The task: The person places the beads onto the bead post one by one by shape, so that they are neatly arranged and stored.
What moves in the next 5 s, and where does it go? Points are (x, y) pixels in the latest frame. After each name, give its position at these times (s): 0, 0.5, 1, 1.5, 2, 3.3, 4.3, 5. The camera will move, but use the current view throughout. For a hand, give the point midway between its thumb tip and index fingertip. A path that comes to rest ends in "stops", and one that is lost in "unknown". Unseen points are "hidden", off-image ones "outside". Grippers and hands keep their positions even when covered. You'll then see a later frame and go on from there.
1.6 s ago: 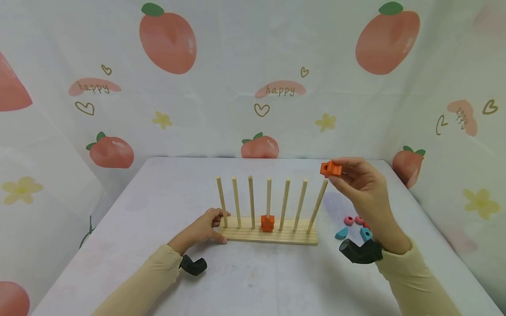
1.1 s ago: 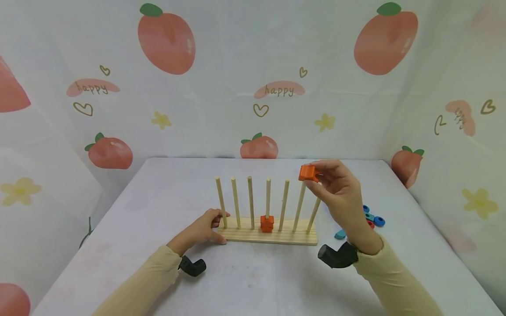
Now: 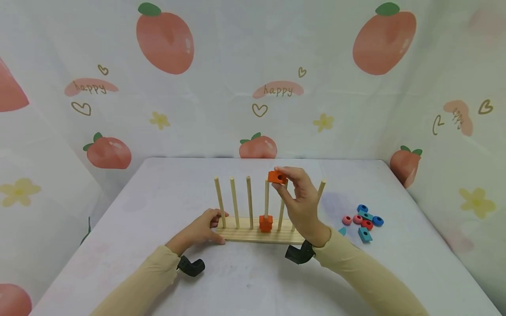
orange star bead: (277, 177) (270, 176) (268, 177) (266, 189) (266, 208) (266, 213) stops
right hand: (274, 178) (268, 176) (266, 177) (264, 190) (262, 209) (263, 213) (282, 185) (365, 159)

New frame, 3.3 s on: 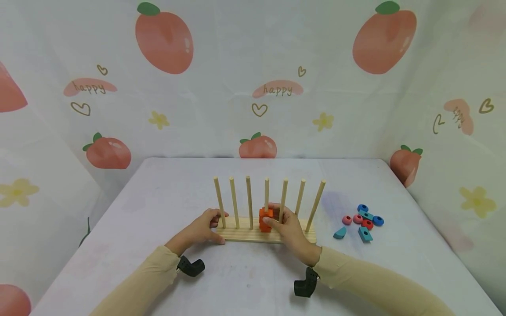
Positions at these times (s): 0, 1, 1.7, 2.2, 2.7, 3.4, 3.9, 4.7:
teal semicircle bead: (340, 233) (340, 233) (340, 233) (340, 233) (340, 233) (340, 233) (339, 234) (332, 211)
right hand: (263, 213) (282, 185) (365, 159) (389, 169) (362, 192) (334, 232) (333, 239) (330, 211)

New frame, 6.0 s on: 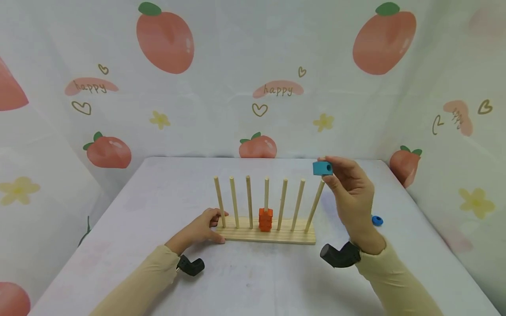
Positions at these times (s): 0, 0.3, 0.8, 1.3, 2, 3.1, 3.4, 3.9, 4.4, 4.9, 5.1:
teal semicircle bead: (323, 169) (304, 173) (290, 176) (285, 178) (285, 181) (281, 211) (281, 214) (280, 223) stops
right hand: (325, 165) (307, 172) (287, 175) (284, 179) (285, 182) (280, 212) (280, 216) (279, 225) stops

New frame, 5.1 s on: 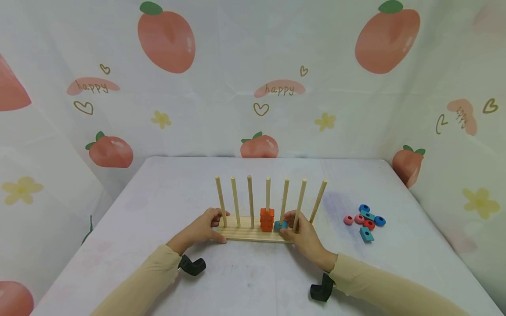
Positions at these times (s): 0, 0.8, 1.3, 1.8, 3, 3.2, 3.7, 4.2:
right hand: (280, 225) (279, 227) (279, 227) (279, 227) (347, 221) (366, 220) (364, 230) (363, 234)

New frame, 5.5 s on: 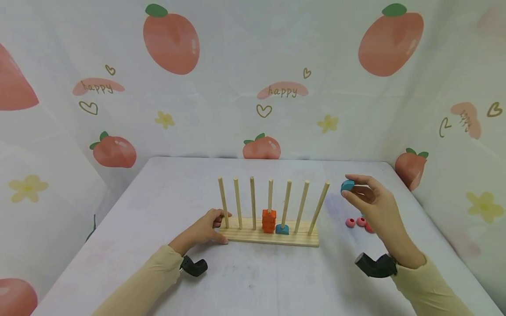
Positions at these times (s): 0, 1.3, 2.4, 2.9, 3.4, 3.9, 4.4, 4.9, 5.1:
teal semicircle bead: (347, 186) (299, 179) (291, 178) (289, 180) (288, 189) (285, 205) (283, 218) (283, 223) (282, 225)
right hand: (344, 187) (300, 180) (290, 179) (290, 181) (288, 189) (286, 205) (283, 219) (283, 225) (283, 227)

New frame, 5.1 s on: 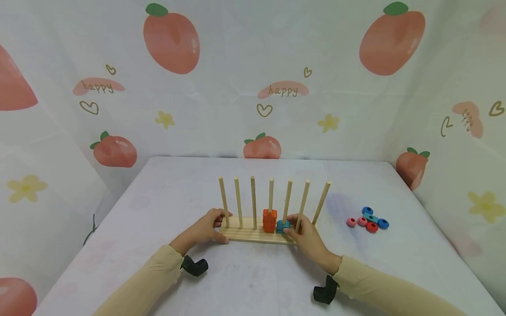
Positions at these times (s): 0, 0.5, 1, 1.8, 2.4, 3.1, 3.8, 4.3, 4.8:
right hand: (284, 226) (284, 228) (284, 228) (286, 226) (308, 233) (373, 191) (369, 215) (367, 217) (364, 215)

